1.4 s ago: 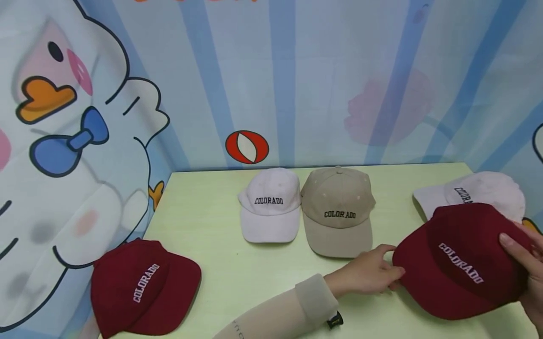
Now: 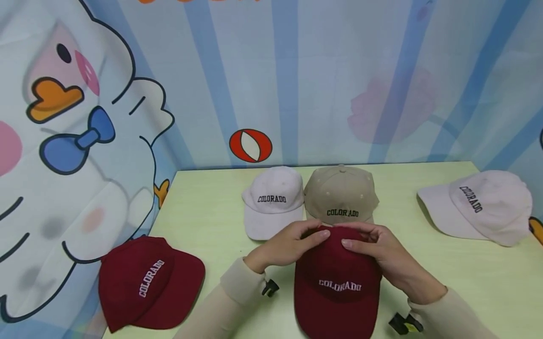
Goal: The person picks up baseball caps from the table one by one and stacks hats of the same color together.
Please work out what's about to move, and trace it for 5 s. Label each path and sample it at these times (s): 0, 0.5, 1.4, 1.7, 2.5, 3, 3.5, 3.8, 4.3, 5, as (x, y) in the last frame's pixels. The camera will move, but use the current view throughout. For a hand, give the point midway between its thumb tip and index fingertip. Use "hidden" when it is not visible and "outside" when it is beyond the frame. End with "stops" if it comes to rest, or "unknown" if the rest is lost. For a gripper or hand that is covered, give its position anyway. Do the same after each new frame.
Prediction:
dark red baseball cap: (338, 282) (319, 284) (313, 281) (313, 281) (321, 271) stops
left hand: (324, 231) (308, 234) (297, 233) (296, 230) (266, 230) (227, 235) (182, 241) (151, 249) (117, 264) (120, 265)
right hand: (333, 228) (323, 233) (319, 234) (319, 233) (292, 237) (250, 257) (227, 261) (219, 267) (208, 279) (207, 281)

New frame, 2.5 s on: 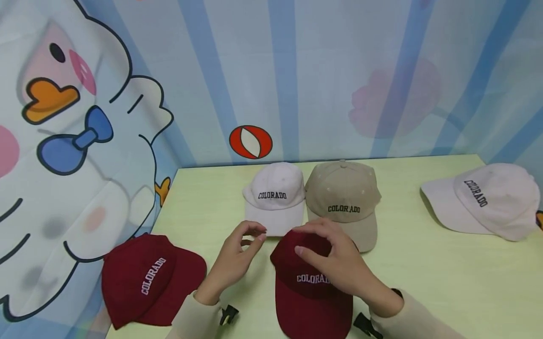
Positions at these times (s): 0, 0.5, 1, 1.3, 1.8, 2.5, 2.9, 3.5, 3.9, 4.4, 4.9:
dark red baseball cap: (153, 281) (153, 281) (153, 281) (153, 281) (153, 281) (159, 278) (164, 271) (172, 268) (190, 262) (221, 263) (259, 275)
left hand: (266, 227) (227, 232) (183, 239) (152, 248) (119, 262) (122, 263) (130, 260) (143, 243) (164, 232) (202, 225) (243, 231)
right hand: (292, 235) (250, 255) (227, 259) (220, 264) (209, 276) (209, 279) (214, 278) (225, 267) (236, 244) (257, 218) (281, 213)

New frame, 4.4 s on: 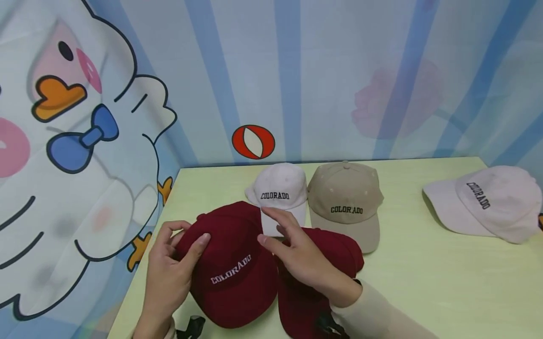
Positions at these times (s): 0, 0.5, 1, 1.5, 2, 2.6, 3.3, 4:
dark red baseball cap: (230, 264) (268, 275) (303, 281) (320, 282) (323, 283) (322, 279) (323, 277) (319, 271)
left hand: (207, 225) (248, 232) (282, 236) (303, 238) (308, 238) (306, 231) (306, 229) (336, 229)
right hand: (261, 218) (286, 214) (319, 226) (337, 233) (339, 234) (339, 232) (342, 230) (365, 230)

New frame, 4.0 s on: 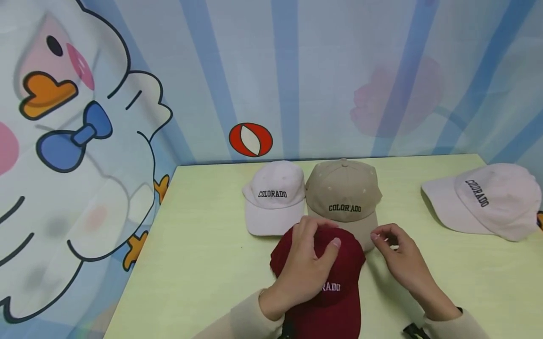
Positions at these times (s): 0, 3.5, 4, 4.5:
pale pink baseball cap: (484, 200) hidden (467, 203) hidden

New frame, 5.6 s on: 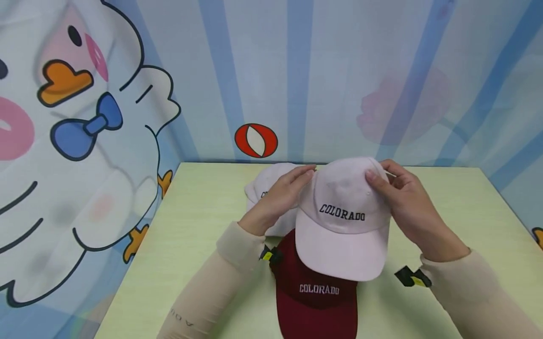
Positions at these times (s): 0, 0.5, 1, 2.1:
pale pink baseball cap: (344, 217) (305, 207) (274, 192) (271, 199)
left hand: (310, 171) (280, 167) (253, 157) (254, 170)
right hand: (358, 174) (319, 166) (294, 159) (295, 174)

